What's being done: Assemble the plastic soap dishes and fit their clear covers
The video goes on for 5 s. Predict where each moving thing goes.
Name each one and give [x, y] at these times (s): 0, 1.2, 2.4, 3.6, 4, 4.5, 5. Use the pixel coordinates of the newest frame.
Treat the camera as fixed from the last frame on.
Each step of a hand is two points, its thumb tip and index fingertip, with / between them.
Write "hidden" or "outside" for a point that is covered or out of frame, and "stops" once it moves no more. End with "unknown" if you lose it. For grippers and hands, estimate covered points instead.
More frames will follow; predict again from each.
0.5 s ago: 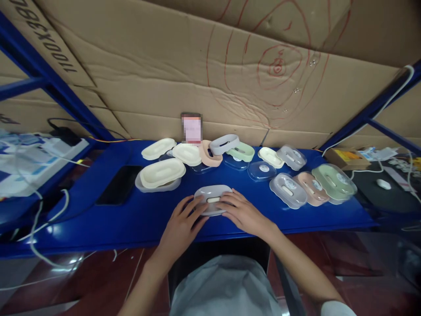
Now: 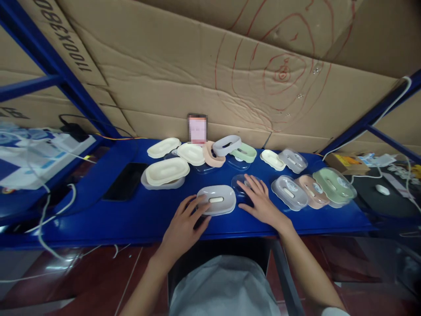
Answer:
lavender slotted soap dish tray: [216, 200] [217, 204] [216, 205] [271, 156] [269, 159] [259, 155] [259, 155]
clear soap dish cover: [245, 186] [219, 200] [216, 202] [268, 161] stops
green slotted soap dish tray: [245, 153] [245, 153] [245, 153] [242, 160] [245, 163] [245, 164] [229, 197]
cream soap dish base: [272, 160] [272, 160] [271, 159] [252, 177] [235, 188] [228, 197] [227, 193]
left hand: [206, 217]/[212, 206] [209, 218]/[208, 199] [209, 221]/[203, 203] [252, 184]/[252, 166] [232, 204]/[241, 197] [221, 207]/[228, 204] [217, 208]/[228, 203]
right hand: [241, 201]/[238, 182] [222, 219]/[215, 203] [258, 165]/[264, 160] [275, 175]/[270, 155] [275, 171]/[271, 158] [240, 173]/[239, 164] [241, 210]/[229, 202]

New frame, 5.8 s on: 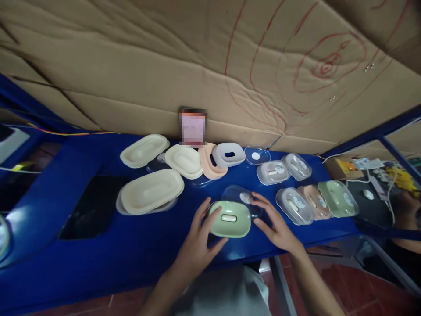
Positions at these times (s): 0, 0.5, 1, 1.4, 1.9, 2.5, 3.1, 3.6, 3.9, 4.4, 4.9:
green slotted soap dish tray: [229, 219] [229, 217] [232, 217] [283, 173] [283, 170] stops
clear soap dish cover: [241, 199] [232, 214] [234, 216] [286, 171] [285, 169] stops
lavender slotted soap dish tray: [229, 154] [229, 154] [229, 154] [229, 154] [229, 154] [229, 154] [231, 155] [256, 191] [252, 189] [255, 191] [258, 192]
cream soap dish base: [152, 190] [152, 190] [152, 190] [152, 190] [152, 190] [152, 190] [152, 190] [152, 190] [152, 190] [152, 190] [179, 202]
clear soap dish cover: [257, 155] [257, 155] [257, 155] [257, 155] [257, 155] [257, 167] [227, 209] [227, 218] [227, 216] [221, 210] [221, 210]
left hand: [222, 234]/[221, 209] [225, 234]/[222, 210] [226, 234]/[224, 215] [233, 221]/[242, 206] [243, 191]/[254, 183] [255, 186]/[256, 184] [218, 228]/[224, 227] [220, 234]/[218, 238] [220, 234]/[223, 220] [209, 229]/[219, 220] [186, 223]/[194, 218]
right hand: [256, 221]/[252, 205] [243, 234]/[234, 221] [243, 237]/[236, 218] [289, 190]/[291, 169] [283, 186]/[290, 165] [276, 187]/[282, 169] [245, 177]/[238, 163] [268, 183]/[265, 168] [258, 201]/[259, 179] [253, 208]/[248, 195] [263, 209]/[260, 201]

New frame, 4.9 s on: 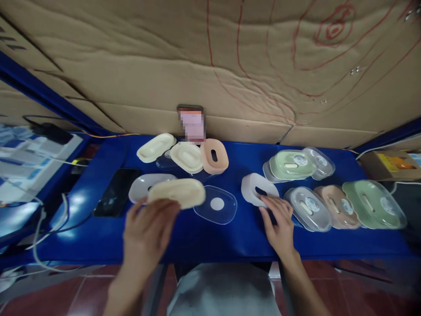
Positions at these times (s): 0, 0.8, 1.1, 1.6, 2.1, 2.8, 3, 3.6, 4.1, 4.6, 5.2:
lavender slotted soap dish tray: [260, 190] [250, 213] [243, 206] [246, 206] [244, 207] [259, 157] stops
cream soap dish base: [176, 194] [248, 214] [241, 205] hidden hidden hidden hidden hidden hidden hidden hidden
clear soap dish cover: [216, 205] [208, 201] [204, 204] [244, 202] [240, 205] [254, 152] stops
peach slotted soap dish tray: [214, 155] [214, 155] [214, 155] [214, 155] [214, 155] [216, 154] [227, 184] [257, 204] [265, 197] [230, 214] [269, 208]
cream soap dish base: [187, 156] [187, 156] [187, 156] [187, 156] [187, 156] [187, 156] [187, 156] [187, 156] [189, 157] [180, 211] [239, 215]
lavender slotted soap dish tray: [148, 187] [148, 187] [148, 187] [148, 187] [148, 187] [148, 187] [148, 187] [165, 194] [188, 214] stops
left hand: [178, 214]/[185, 210] [220, 222]/[224, 210] [201, 228]/[203, 225] [226, 221]/[226, 203] [229, 222]/[231, 210] [224, 181]/[227, 168] [217, 207]/[224, 202] [181, 212]/[193, 195] [192, 193]/[201, 178] [176, 230]/[180, 230] [244, 238]/[256, 228]
right hand: [263, 209]/[259, 200] [253, 233]/[239, 223] [243, 239]/[250, 214] [257, 223]/[248, 205] [254, 221]/[240, 210] [266, 226]/[258, 212] [254, 226]/[246, 211] [261, 222]/[253, 211] [266, 216]/[258, 204] [227, 234]/[223, 224] [267, 224]/[262, 214]

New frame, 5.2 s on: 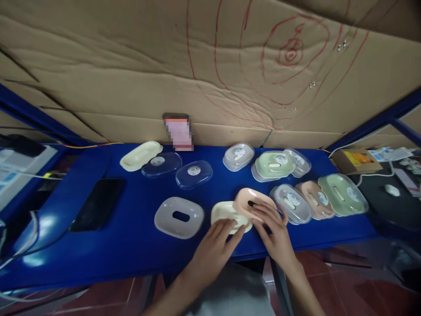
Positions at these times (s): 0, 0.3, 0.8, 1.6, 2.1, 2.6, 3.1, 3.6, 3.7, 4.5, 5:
peach slotted soap dish tray: [255, 205] [226, 216] [222, 207] [217, 210] [217, 209] [227, 154] [239, 150] stops
cream soap dish base: [228, 216] [225, 212] [221, 207] [218, 209] hidden hidden hidden hidden hidden hidden hidden
clear soap dish cover: [194, 174] [194, 174] [194, 174] [210, 176] [217, 207] [227, 151] [239, 146] stops
lavender slotted soap dish tray: [179, 217] [179, 217] [168, 217] [138, 201] [138, 201] [138, 201] [138, 201] [138, 201] [138, 201] [142, 211] [173, 216]
cream soap dish base: [141, 155] [141, 155] [141, 155] [141, 155] [141, 155] [141, 155] [141, 155] [153, 158] [169, 167] [226, 217] [223, 218]
clear soap dish cover: [161, 164] [161, 164] [161, 164] [161, 164] [161, 164] [161, 164] [164, 165] [223, 191] [226, 192] [245, 184] [246, 186]
left hand: [233, 237]/[244, 226] [211, 235]/[221, 222] [188, 229]/[193, 210] [202, 191]/[205, 177] [203, 228]/[216, 221] [226, 169]/[222, 156] [194, 177]/[189, 163] [158, 173]/[158, 166] [164, 180]/[167, 174] [164, 225]/[161, 206] [189, 228]/[195, 216]
right hand: [254, 221]/[249, 212] [237, 235]/[219, 230] [235, 224]/[219, 217] [231, 226]/[236, 200] [232, 224]/[224, 208] [233, 221]/[237, 197] [231, 223]/[228, 203] [226, 222]/[228, 199] [227, 220]/[231, 197] [244, 212]/[242, 196] [232, 233]/[229, 210]

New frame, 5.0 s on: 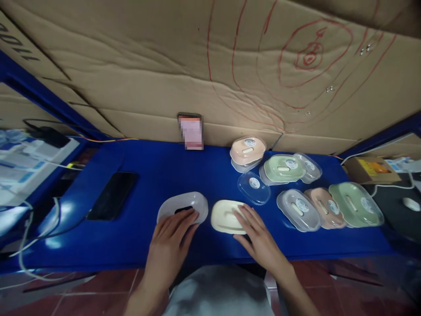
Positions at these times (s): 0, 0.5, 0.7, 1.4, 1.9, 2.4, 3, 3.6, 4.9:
green slotted soap dish tray: [284, 169] [284, 169] [284, 169] [284, 169] [284, 169] [284, 169] [284, 169] [281, 167] [270, 169]
clear soap dish cover: [285, 166] [285, 166] [285, 166] [285, 166] [285, 166] [285, 166] [285, 166] [284, 165] [274, 154]
peach slotted soap dish tray: [248, 151] [248, 151] [248, 151] [248, 151] [248, 151] [248, 151] [248, 151] [248, 151] [216, 161]
lavender slotted soap dish tray: [183, 211] [226, 216] [224, 215] [216, 212] [216, 212] [179, 184] [182, 182] [165, 175] [165, 175]
cream soap dish base: [230, 217] [227, 215] [225, 214] hidden hidden hidden hidden [193, 185] [192, 191]
clear soap dish cover: [254, 187] [254, 187] [254, 187] [218, 206] [217, 209] [179, 180] [170, 153] stops
lavender slotted soap dish tray: [299, 211] [299, 211] [299, 211] [299, 211] [299, 211] [268, 207] [239, 198] stops
clear soap dish cover: [300, 208] [300, 208] [300, 208] [300, 208] [300, 208] [269, 204] [254, 184] stops
cream soap dish base: hidden hidden hidden hidden hidden hidden [239, 199] [248, 216] [248, 216]
left hand: [196, 224]/[203, 213] [214, 229]/[221, 222] [212, 231]/[219, 224] [209, 226]/[203, 201] [206, 225]/[209, 205] [178, 192]/[166, 178] [189, 194]/[190, 184] [204, 188]/[213, 177] [229, 173]/[221, 168]
right hand: [237, 233]/[236, 209] [242, 232]/[230, 219] [241, 228]/[236, 208] [230, 235]/[227, 211] [235, 230]/[223, 217] [267, 220]/[265, 204] [238, 213]/[234, 199] [285, 178]/[283, 159] [271, 176]/[266, 159]

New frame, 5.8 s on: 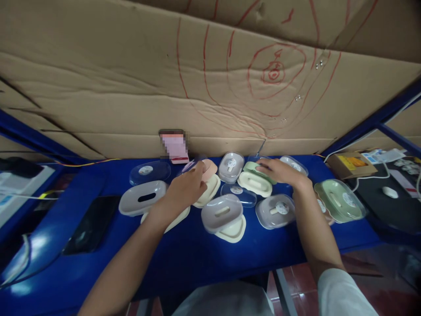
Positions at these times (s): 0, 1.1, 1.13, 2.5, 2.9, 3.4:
lavender slotted soap dish tray: [276, 212] [276, 212] [276, 212] [271, 218] [262, 229] [232, 188]
cream soap dish base: hidden hidden hidden hidden [262, 229] [253, 228]
clear soap dish cover: [277, 210] [277, 210] [277, 210] [273, 216] [260, 188] [262, 164]
green slotted soap dish tray: [259, 171] [270, 171] stops
clear soap dish cover: [231, 165] [231, 163] [229, 160] [216, 158] stops
peach slotted soap dish tray: [206, 169] [185, 179] stops
left hand: [200, 182]/[204, 172] [225, 165]/[222, 163] [225, 164]/[222, 163] [239, 225]/[249, 215] [256, 245]/[262, 235] [228, 210]/[237, 198]
right hand: [257, 170]/[253, 169] [238, 168]/[247, 172] [238, 170]/[247, 173] [277, 229]/[270, 202] [262, 200]/[257, 183] [257, 250]/[255, 225]

